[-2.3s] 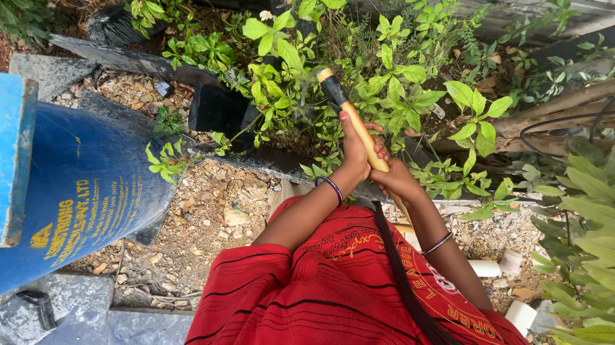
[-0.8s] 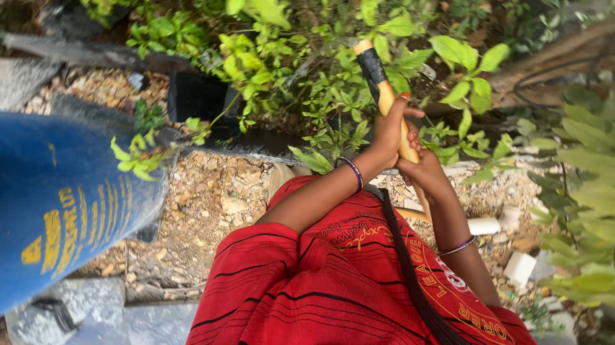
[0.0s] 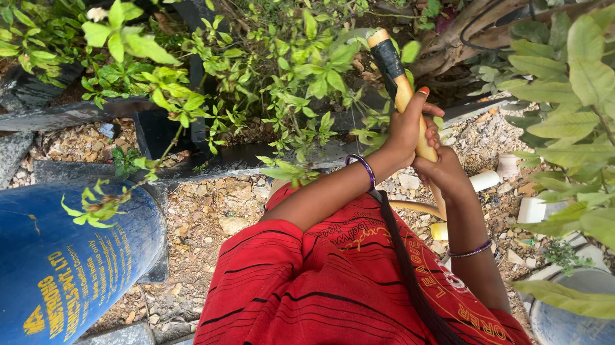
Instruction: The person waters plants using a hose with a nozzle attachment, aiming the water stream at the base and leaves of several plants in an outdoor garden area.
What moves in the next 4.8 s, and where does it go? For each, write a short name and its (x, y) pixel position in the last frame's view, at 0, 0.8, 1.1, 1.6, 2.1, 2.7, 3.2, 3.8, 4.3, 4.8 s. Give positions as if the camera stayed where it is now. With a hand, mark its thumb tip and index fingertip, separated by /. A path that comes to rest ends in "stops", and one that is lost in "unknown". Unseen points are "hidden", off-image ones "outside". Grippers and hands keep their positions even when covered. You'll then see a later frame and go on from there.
yellow hose with black-taped nozzle: (403, 86) (433, 133) (436, 144) (388, 134) (385, 111) (397, 60) (310, 37) (279, 36) (324, 27) (340, 32)
left hand: (425, 91)/(438, 115) (458, 144)/(466, 166) (462, 156)/(470, 178) (413, 138)/(427, 158) (413, 117)/(428, 135) (437, 74)/(435, 99) (346, 46)/(340, 74) (322, 41)/(315, 62) (363, 32)/(356, 50) (377, 37)/(372, 47)
right hand: (417, 163)/(418, 162) (439, 205)/(438, 194) (438, 213)/(439, 205) (411, 197)/(412, 193) (415, 178)/(414, 172) (424, 153)/(423, 152) (351, 127)/(352, 121) (321, 121)/(321, 44) (356, 96)/(368, 38) (368, 95)/(378, 51)

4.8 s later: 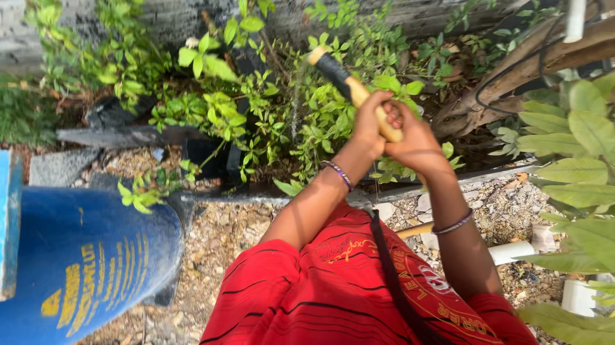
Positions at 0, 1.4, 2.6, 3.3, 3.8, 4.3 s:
yellow hose with black-taped nozzle: (357, 88) (397, 111) (366, 100) (397, 111) (410, 117) (414, 121)
left hand: (388, 93)/(385, 101) (431, 121)/(428, 129) (389, 87)/(383, 102) (429, 111)/(423, 119) (444, 113)/(431, 125) (445, 115)/(437, 125)
right hand: (378, 139)/(388, 104) (415, 167)/(428, 129) (393, 159)/(392, 159) (421, 170)/(424, 169) (431, 174)/(437, 174) (433, 175)/(438, 174)

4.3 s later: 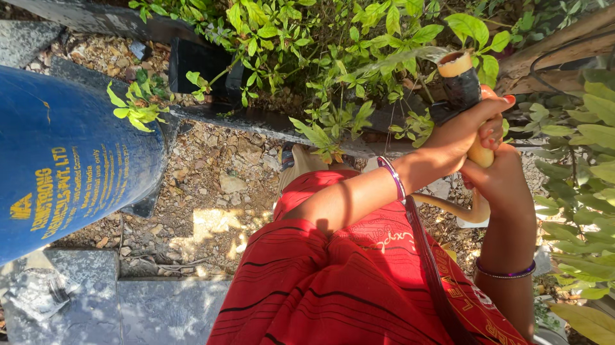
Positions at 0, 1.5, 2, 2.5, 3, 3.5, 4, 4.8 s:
yellow hose with black-taped nozzle: (464, 96) (445, 95) (439, 95) (438, 94) (434, 94) (436, 94) (437, 97) (409, 94)
left hand: (510, 100)/(494, 109) (489, 97)/(470, 113) (483, 97)/(463, 110) (479, 96)/(464, 101) (477, 96)/(465, 106) (476, 98)/(463, 103) (481, 100)/(464, 109) (445, 95)/(437, 102)
right hand: (460, 161)/(464, 161) (446, 157)/(450, 155) (440, 155)/(447, 159) (439, 155)/(447, 156) (437, 154)/(444, 152) (438, 153)/(445, 150) (441, 159)/(446, 158) (418, 152)/(423, 145)

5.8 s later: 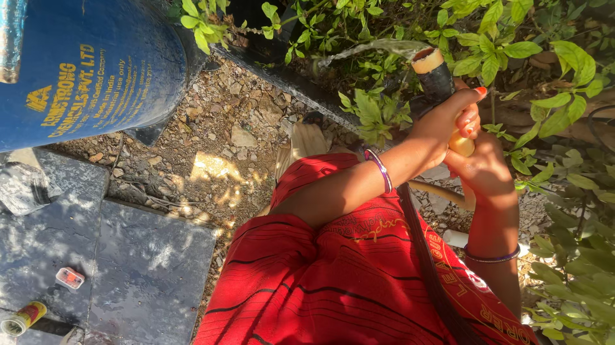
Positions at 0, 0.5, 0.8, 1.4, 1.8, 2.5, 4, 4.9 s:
yellow hose with black-taped nozzle: (439, 89) (436, 84) (440, 87) (445, 87) (444, 88) (449, 91) stops
left hand: (480, 91)/(461, 115) (476, 88)/(462, 99) (480, 88)/(464, 102) (485, 89)/(469, 107) (487, 92)/(468, 110) (492, 95)/(475, 107) (490, 99)/(475, 117) (489, 98)/(475, 115)

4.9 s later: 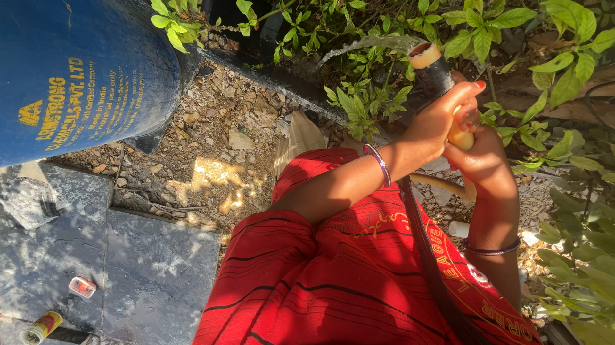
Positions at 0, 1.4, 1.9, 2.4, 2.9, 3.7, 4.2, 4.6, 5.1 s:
yellow hose with black-taped nozzle: (437, 82) (441, 84) (441, 83) (441, 83) (442, 83) (446, 83) (461, 87) stops
left hand: (475, 86)/(463, 104) (478, 86)/(468, 98) (483, 86)/(462, 104) (483, 86)/(464, 105) (484, 87)/(466, 103) (487, 86)/(471, 105) (499, 94)/(485, 109) (498, 95)/(485, 109) (494, 91)/(477, 109)
right hand: (445, 144)/(445, 143) (442, 145)/(447, 144) (443, 146)/(447, 146) (446, 144)/(449, 146) (444, 144)/(449, 143) (445, 143)/(450, 140) (453, 148)/(456, 145) stops

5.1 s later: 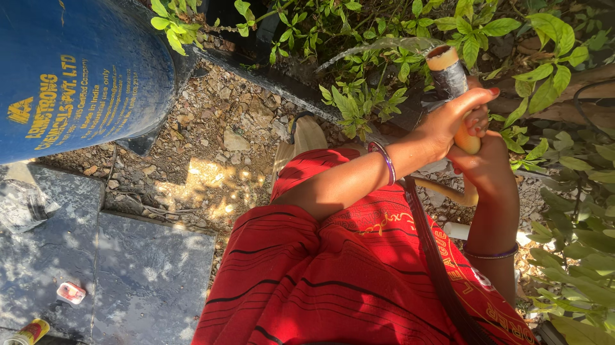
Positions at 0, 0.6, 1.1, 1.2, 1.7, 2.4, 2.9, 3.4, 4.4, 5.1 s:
yellow hose with black-taped nozzle: (452, 85) (448, 84) (442, 82) (439, 82) (430, 77) (427, 76) (429, 75) (430, 75) (424, 73) (421, 76)
left hand: (488, 92)/(472, 110) (488, 89)/(471, 100) (482, 86)/(464, 104) (479, 85)/(461, 103) (469, 77)/(449, 98) (466, 77)/(449, 96) (469, 76)/(451, 96) (470, 75)/(450, 95) (464, 73)/(447, 85) (458, 78)/(446, 89)
right hand: (451, 148)/(453, 147) (446, 146)/(452, 145) (440, 141)/(447, 141) (441, 141)/(446, 143) (434, 137)/(438, 137) (435, 136)/(438, 133) (438, 137)/(438, 134) (438, 136)/(439, 134) (425, 128)/(434, 129) (430, 134)/(435, 134)

